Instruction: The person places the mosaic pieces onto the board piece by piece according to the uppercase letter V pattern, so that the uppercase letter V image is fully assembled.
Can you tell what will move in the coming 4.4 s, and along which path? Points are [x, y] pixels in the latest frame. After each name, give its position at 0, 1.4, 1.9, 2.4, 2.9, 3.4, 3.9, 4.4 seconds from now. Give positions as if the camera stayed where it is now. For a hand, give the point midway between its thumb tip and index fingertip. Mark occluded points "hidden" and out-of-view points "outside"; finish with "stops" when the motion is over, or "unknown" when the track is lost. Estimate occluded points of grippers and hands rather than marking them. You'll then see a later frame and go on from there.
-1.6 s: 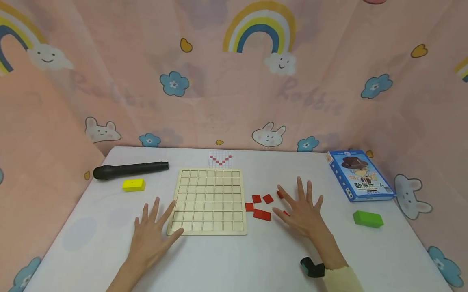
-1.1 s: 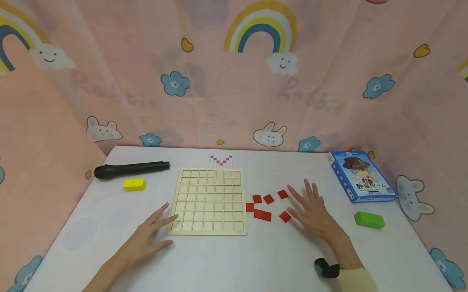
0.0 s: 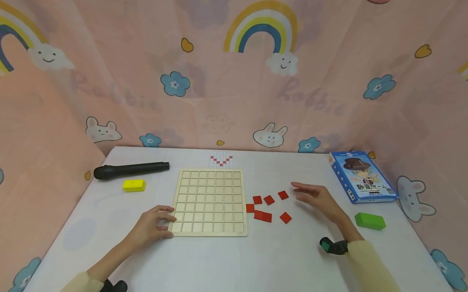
red square mosaic tile: [283, 195] [282, 195] [284, 195] [284, 193] [283, 196] [277, 198] [268, 202] [259, 204]
right hand: [300, 189] [290, 193] [293, 192] [294, 191] [293, 194] [288, 196] [279, 199] [269, 201]

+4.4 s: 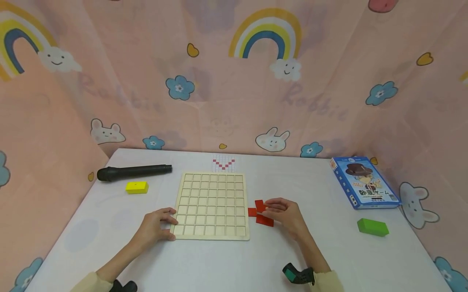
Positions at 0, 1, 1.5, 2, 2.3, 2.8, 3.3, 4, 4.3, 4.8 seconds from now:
red square mosaic tile: [261, 208] [246, 210] [238, 211] [231, 213] [227, 216] [221, 219] [217, 219] [214, 219] stops
right hand: [271, 205] [255, 208] [248, 209] [241, 210] [236, 213] [230, 216] [226, 216] stops

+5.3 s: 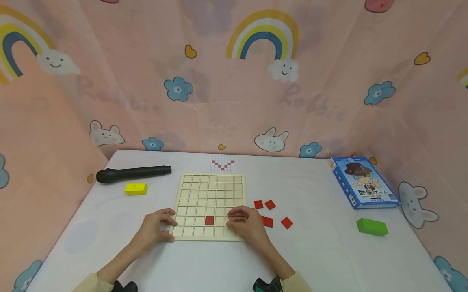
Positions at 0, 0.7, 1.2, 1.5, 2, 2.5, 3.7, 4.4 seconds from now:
red square mosaic tile: [287, 223] [287, 223] [287, 223] [286, 222] [289, 221] [291, 220] [289, 216] [277, 212]
right hand: [234, 217] [266, 219] [294, 217] [294, 220] [298, 218] [300, 217] [300, 214] [289, 209]

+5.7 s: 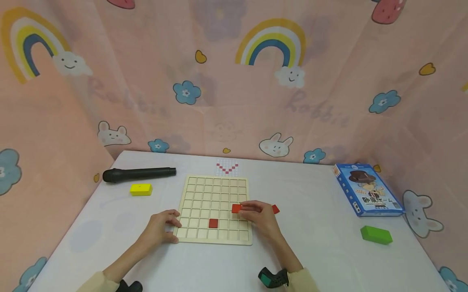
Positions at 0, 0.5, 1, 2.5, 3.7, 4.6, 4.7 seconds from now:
red square mosaic tile: [236, 208] [220, 210] [211, 213] [205, 213] stops
right hand: [246, 207] [229, 208] [220, 210] [217, 208] [258, 209] [282, 206] [281, 206]

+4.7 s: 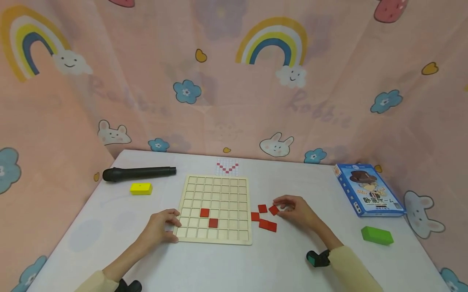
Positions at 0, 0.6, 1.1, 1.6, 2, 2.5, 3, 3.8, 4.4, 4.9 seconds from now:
red square mosaic tile: [273, 210] [276, 208] [279, 207] [280, 208] [280, 208] [279, 204] [269, 201] [245, 198] [229, 196] [214, 202]
right hand: [281, 206] [285, 205] [286, 205] [287, 206] [288, 205] [288, 202] [279, 200] [254, 196] [238, 195] [223, 200]

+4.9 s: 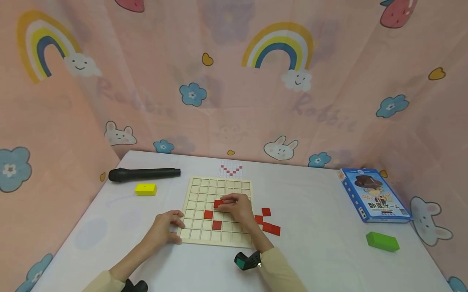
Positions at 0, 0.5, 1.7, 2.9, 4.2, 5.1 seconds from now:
red square mosaic tile: [218, 204] [207, 205] [200, 205] stops
right hand: [226, 202] [215, 203] [211, 201] [230, 197] [284, 217] [286, 224]

